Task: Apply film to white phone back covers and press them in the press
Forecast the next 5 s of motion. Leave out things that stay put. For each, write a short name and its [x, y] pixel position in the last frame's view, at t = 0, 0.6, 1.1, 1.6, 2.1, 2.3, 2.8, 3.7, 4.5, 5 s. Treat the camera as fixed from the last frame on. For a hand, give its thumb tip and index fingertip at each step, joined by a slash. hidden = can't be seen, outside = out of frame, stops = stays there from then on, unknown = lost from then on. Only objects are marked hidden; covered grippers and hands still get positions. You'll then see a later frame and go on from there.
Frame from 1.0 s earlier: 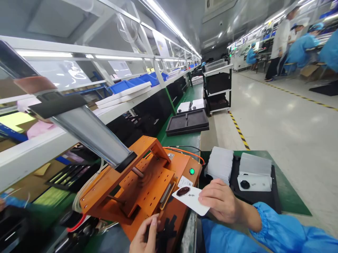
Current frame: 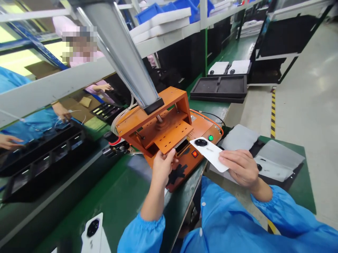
white phone back cover: [210, 153] [182, 140] [174, 142] [178, 143] [178, 143] [178, 143] hidden hidden hidden hidden
white phone back cover: hidden [179, 167] [193, 205] [192, 189] [188, 187] [201, 197] [241, 170] hidden [252, 170] [252, 170]
clear plastic film sheet: hidden [150, 211] [150, 211] [150, 211] hidden hidden hidden [142, 202] [134, 229] outside
left hand: [176, 149]/[173, 149] [182, 178]/[182, 177] [185, 218]/[189, 228] [182, 201]/[185, 204] [183, 201]/[184, 204] [190, 211]/[194, 208] [225, 218]/[231, 216] [122, 192]/[121, 191] [148, 230]/[148, 221] outside
right hand: [229, 162]/[220, 159] [190, 143]/[183, 142] [181, 142]/[176, 144] [204, 146]/[197, 141] [219, 148]/[212, 141] [219, 181]/[210, 171] [246, 170]/[244, 167] unknown

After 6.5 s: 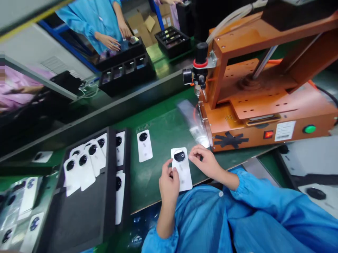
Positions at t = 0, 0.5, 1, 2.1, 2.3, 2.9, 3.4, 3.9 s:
white phone back cover: [181, 169] [187, 168] [187, 168] [188, 168] [188, 168] [194, 169] [322, 163] outside
left hand: [173, 167]/[169, 159] [191, 190]/[186, 174] [191, 189]/[186, 174] unknown
right hand: [190, 156]/[191, 160] [185, 148]/[185, 151] [183, 154]/[184, 156] [184, 153]/[185, 155] [183, 154]/[184, 153] [206, 184]/[199, 180] outside outside

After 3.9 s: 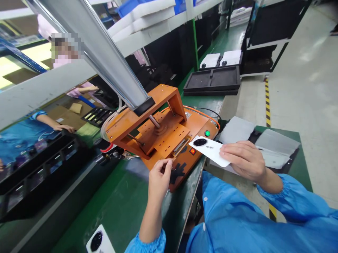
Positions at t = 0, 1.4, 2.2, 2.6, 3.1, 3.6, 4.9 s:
white phone back cover: hidden [175, 152] [204, 192] [195, 186] [201, 193] [255, 151] [252, 162]
white phone back cover: [210, 150] [185, 135] [172, 141] [174, 142] [174, 142] hidden hidden
left hand: [172, 161]/[173, 161] [173, 161]/[175, 163] [190, 208]/[194, 209] [184, 198]/[186, 199] [192, 214]/[198, 209] unknown
right hand: [229, 158]/[220, 157] [195, 140]/[187, 140] [179, 154]/[174, 146] [218, 143]/[210, 135] [219, 201]/[206, 183] [255, 151]/[255, 152] [179, 217]/[174, 220]

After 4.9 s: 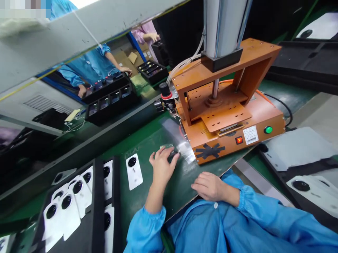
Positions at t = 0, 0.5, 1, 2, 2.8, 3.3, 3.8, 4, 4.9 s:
white phone back cover: [134, 171] [134, 171] [134, 171] [156, 193] [164, 193] [162, 194] [163, 194] [163, 193] [167, 194]
clear plastic film sheet: [180, 151] [169, 168] stops
left hand: [178, 155]/[176, 149] [169, 187]/[169, 179] [173, 185]/[175, 180] [180, 210]/[168, 195] [178, 210]/[169, 198] [176, 209]/[168, 199] [177, 210]/[168, 199] [177, 210]/[168, 199] [168, 212]/[167, 195]
right hand: [197, 187]/[191, 186] [193, 183]/[187, 182] [175, 184]/[174, 182] [163, 172]/[165, 174] [153, 184]/[156, 186] [153, 181]/[156, 183] [153, 181]/[156, 183] [153, 181]/[156, 183] [177, 201]/[172, 200]

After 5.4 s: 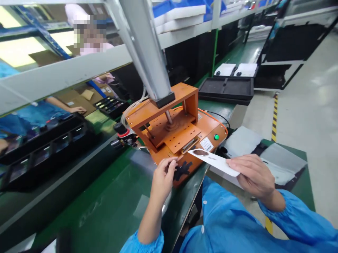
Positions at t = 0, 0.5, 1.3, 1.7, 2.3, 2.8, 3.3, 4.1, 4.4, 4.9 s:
white phone back cover: hidden hidden hidden hidden [186, 158] [199, 197] [200, 186] [214, 190] [258, 165] [256, 172]
white phone back cover: [213, 161] [218, 153] [219, 153] [220, 152] [194, 136] [181, 138] [182, 139] [185, 143] hidden hidden
left hand: [174, 161]/[177, 159] [183, 160]/[183, 159] [183, 158]/[184, 160] [185, 152]/[182, 154] [188, 167]/[189, 170] [193, 215]/[194, 227] [191, 202]/[193, 206] [202, 211]/[205, 212] [215, 221]/[218, 208] [210, 228]/[213, 224]
right hand: [234, 169]/[230, 167] [238, 163]/[231, 162] [237, 163]/[232, 160] [240, 162]/[233, 160] [204, 141]/[198, 139] [189, 140]/[184, 140] [191, 149]/[186, 144] [221, 203]/[211, 188] [255, 166]/[254, 168] [260, 170]/[258, 162]

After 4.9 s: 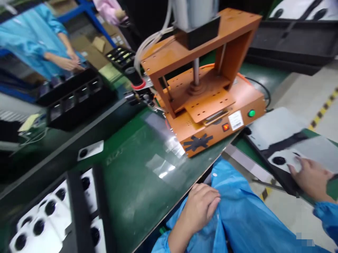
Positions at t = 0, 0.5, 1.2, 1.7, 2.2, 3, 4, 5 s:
white phone back cover: [288, 165] [281, 170] [281, 170] hidden hidden hidden hidden hidden
white phone back cover: [90, 150] [90, 150] [90, 150] [90, 150] [93, 139] [101, 139] [156, 182] [157, 180]
clear plastic film sheet: [161, 167] [162, 163] [156, 161] [159, 166] [161, 165] [161, 165] hidden hidden
left hand: [219, 200]/[223, 197] [163, 174]/[156, 166] [161, 174]/[158, 170] [169, 178]/[158, 165] [122, 133]/[115, 130] [101, 146]/[95, 142] [177, 193]/[170, 183] [177, 192]/[170, 184]
right hand: [293, 163]/[291, 154] [175, 176]/[171, 176] [159, 171]/[157, 169] [174, 178]/[171, 179] [185, 177]/[181, 179] [185, 177]/[182, 179] [152, 166]/[153, 168] [154, 165]/[156, 167]

